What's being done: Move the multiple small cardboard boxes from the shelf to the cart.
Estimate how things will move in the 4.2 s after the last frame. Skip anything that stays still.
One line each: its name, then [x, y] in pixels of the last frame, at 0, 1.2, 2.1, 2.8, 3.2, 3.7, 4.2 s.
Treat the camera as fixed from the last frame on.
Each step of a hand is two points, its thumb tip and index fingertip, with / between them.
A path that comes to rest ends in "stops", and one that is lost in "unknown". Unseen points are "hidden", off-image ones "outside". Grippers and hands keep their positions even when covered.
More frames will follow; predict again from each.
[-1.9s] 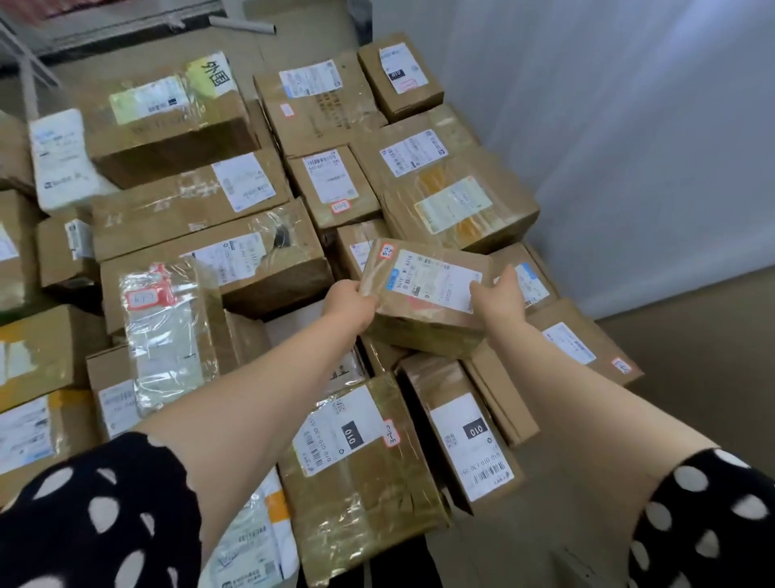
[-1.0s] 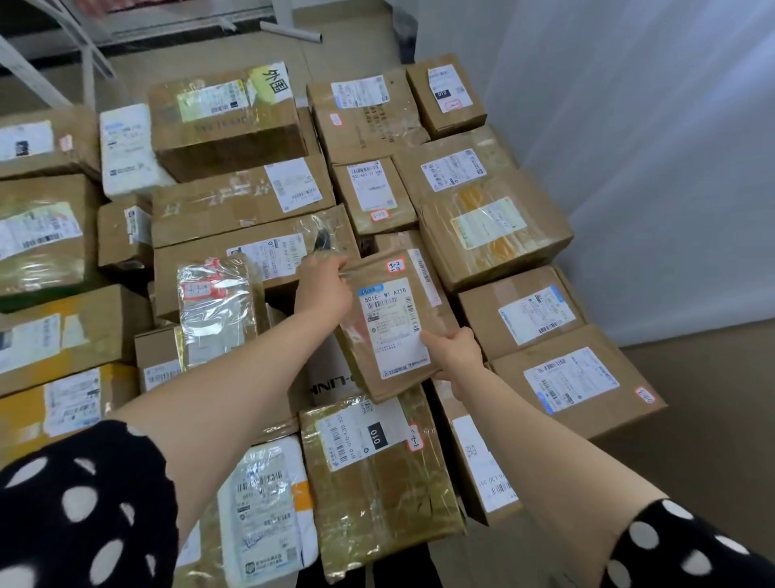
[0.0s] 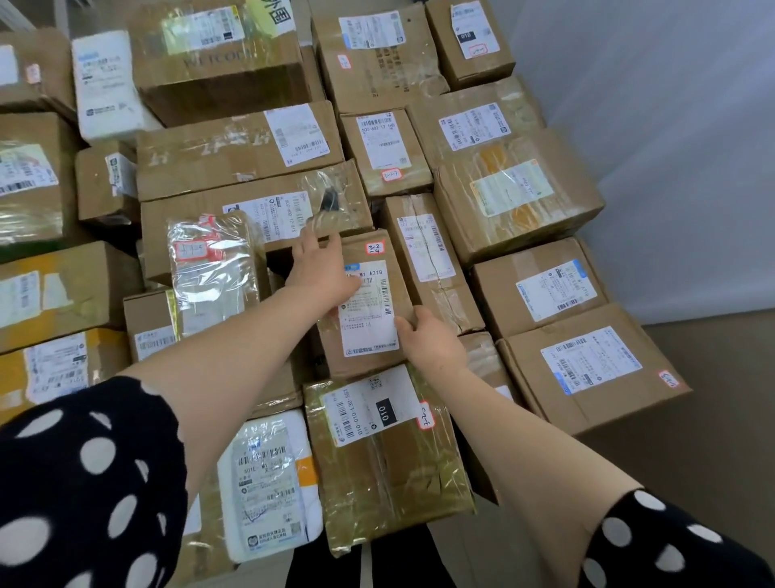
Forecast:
narrow box wrapped in shiny clear tape: [216, 273] [204, 277] [174, 357] [139, 371] [144, 371] [67, 405] [83, 397]
left hand: [361, 275]/[334, 231] [265, 315]/[149, 278] [204, 376]/[134, 354] [149, 405]/[152, 381] [157, 417]/[156, 377] [49, 461]/[83, 396] [78, 436]/[108, 399]
right hand: [401, 316]/[408, 327] [276, 331]/[263, 314] [245, 369]/[237, 343] [180, 393]/[176, 354] [209, 425]/[192, 380] [138, 456]/[144, 401] [179, 455]/[153, 388]

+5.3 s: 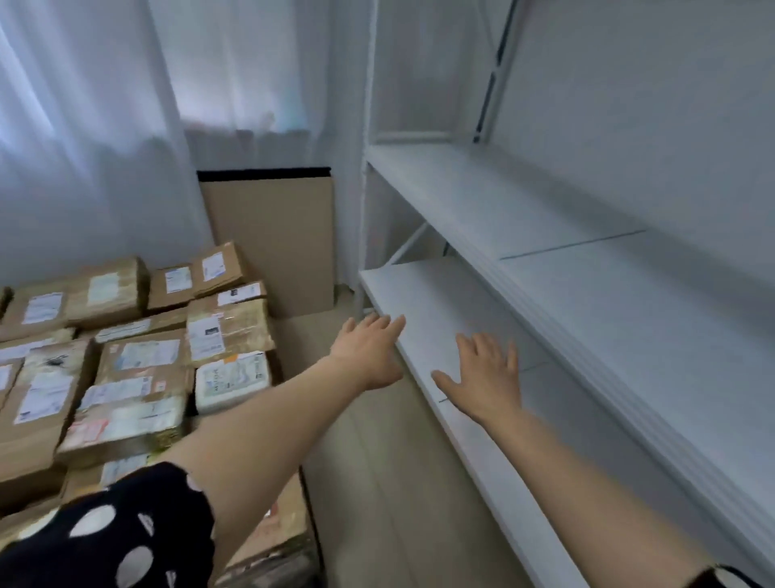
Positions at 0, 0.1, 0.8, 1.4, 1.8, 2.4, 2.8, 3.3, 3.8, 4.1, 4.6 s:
left hand: [402, 362]/[404, 308] [457, 378]/[462, 317] unknown
right hand: [434, 365]/[458, 328] [490, 377]/[521, 338] unknown

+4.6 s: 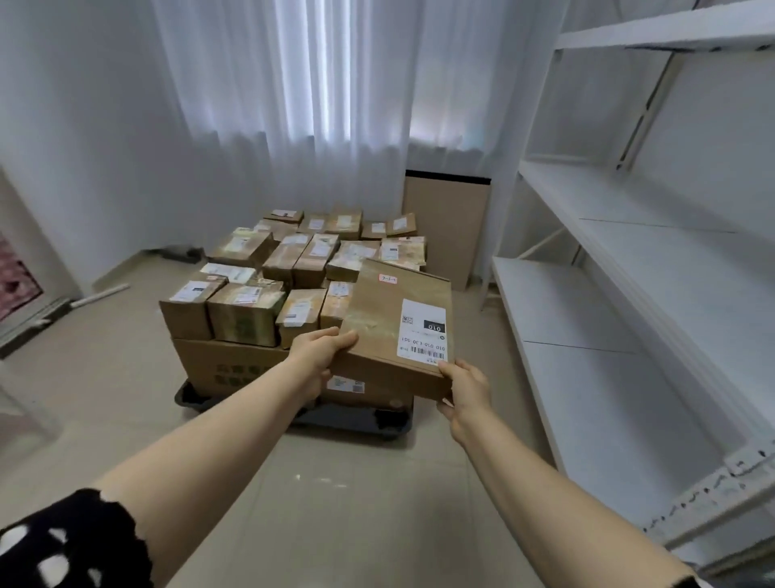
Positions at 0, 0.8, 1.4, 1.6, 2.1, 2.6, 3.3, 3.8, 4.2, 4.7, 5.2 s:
flat cardboard box with 010 label: [395, 327] [299, 246] [247, 221] [214, 215] [187, 209] [191, 203] [218, 207] [263, 222] [277, 250] [276, 256] [262, 220]
left hand: [360, 334]/[343, 329] [270, 240]/[268, 245] [223, 222]/[219, 233] [191, 211]/[189, 224] [160, 203]/[161, 212] [168, 193]/[169, 199] [190, 185]/[192, 191] [234, 189]/[237, 192] [250, 218]/[253, 219] [249, 227]/[249, 228] [240, 195]/[247, 189]
right hand: [439, 366]/[451, 360] [318, 257]/[321, 259] [266, 232]/[266, 232] [226, 227]/[226, 227] [178, 214]/[189, 222] [193, 209]/[200, 215] [217, 199]/[232, 207] [260, 202]/[275, 209] [275, 227]/[285, 231] [274, 231]/[290, 235] [259, 204]/[275, 206]

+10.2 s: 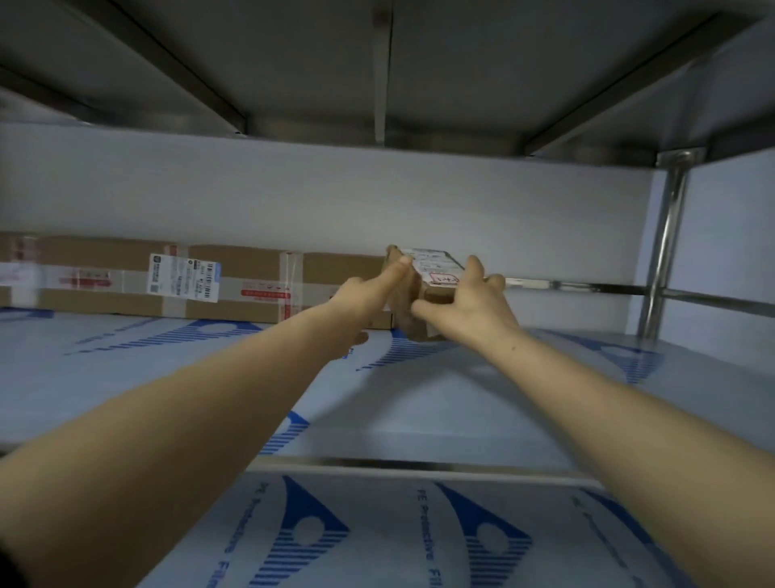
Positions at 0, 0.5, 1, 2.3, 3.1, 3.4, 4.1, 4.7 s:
small cardboard box with white label and red sticker: [424, 291] [179, 326] hidden hidden hidden hidden hidden hidden
left hand: [410, 257]/[380, 287] [141, 337]/[154, 331] unknown
right hand: [411, 303]/[467, 258] [195, 317]/[261, 286] unknown

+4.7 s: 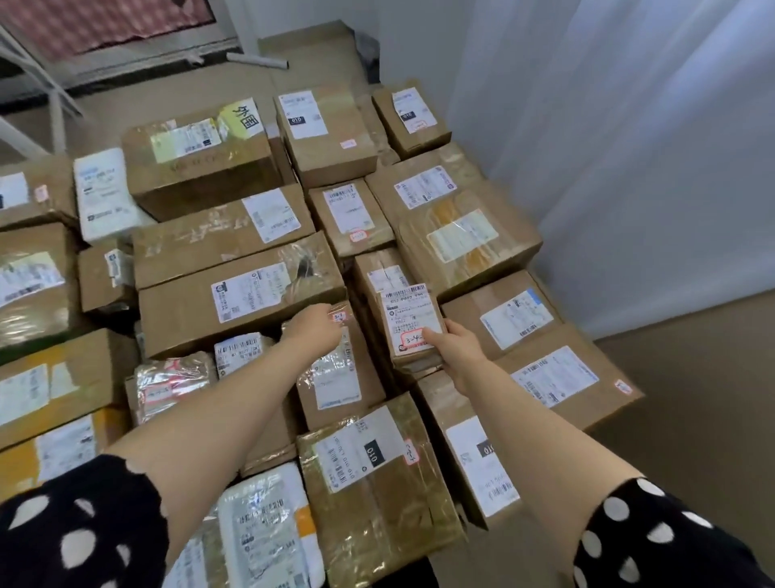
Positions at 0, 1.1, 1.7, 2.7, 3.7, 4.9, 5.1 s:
small cardboard box with white label and red sticker: [411, 325] [166, 279] [75, 323] [103, 331] [98, 345] [18, 395] [18, 395]
left hand: [326, 326]/[328, 306] [157, 287]/[169, 290] [56, 334]/[70, 331] [93, 341]/[99, 337] [100, 366]/[60, 349] outside outside
right hand: [417, 332]/[433, 325] [186, 285]/[217, 263] [103, 324]/[116, 308] [130, 338]/[127, 318] [112, 359]/[102, 339] outside outside

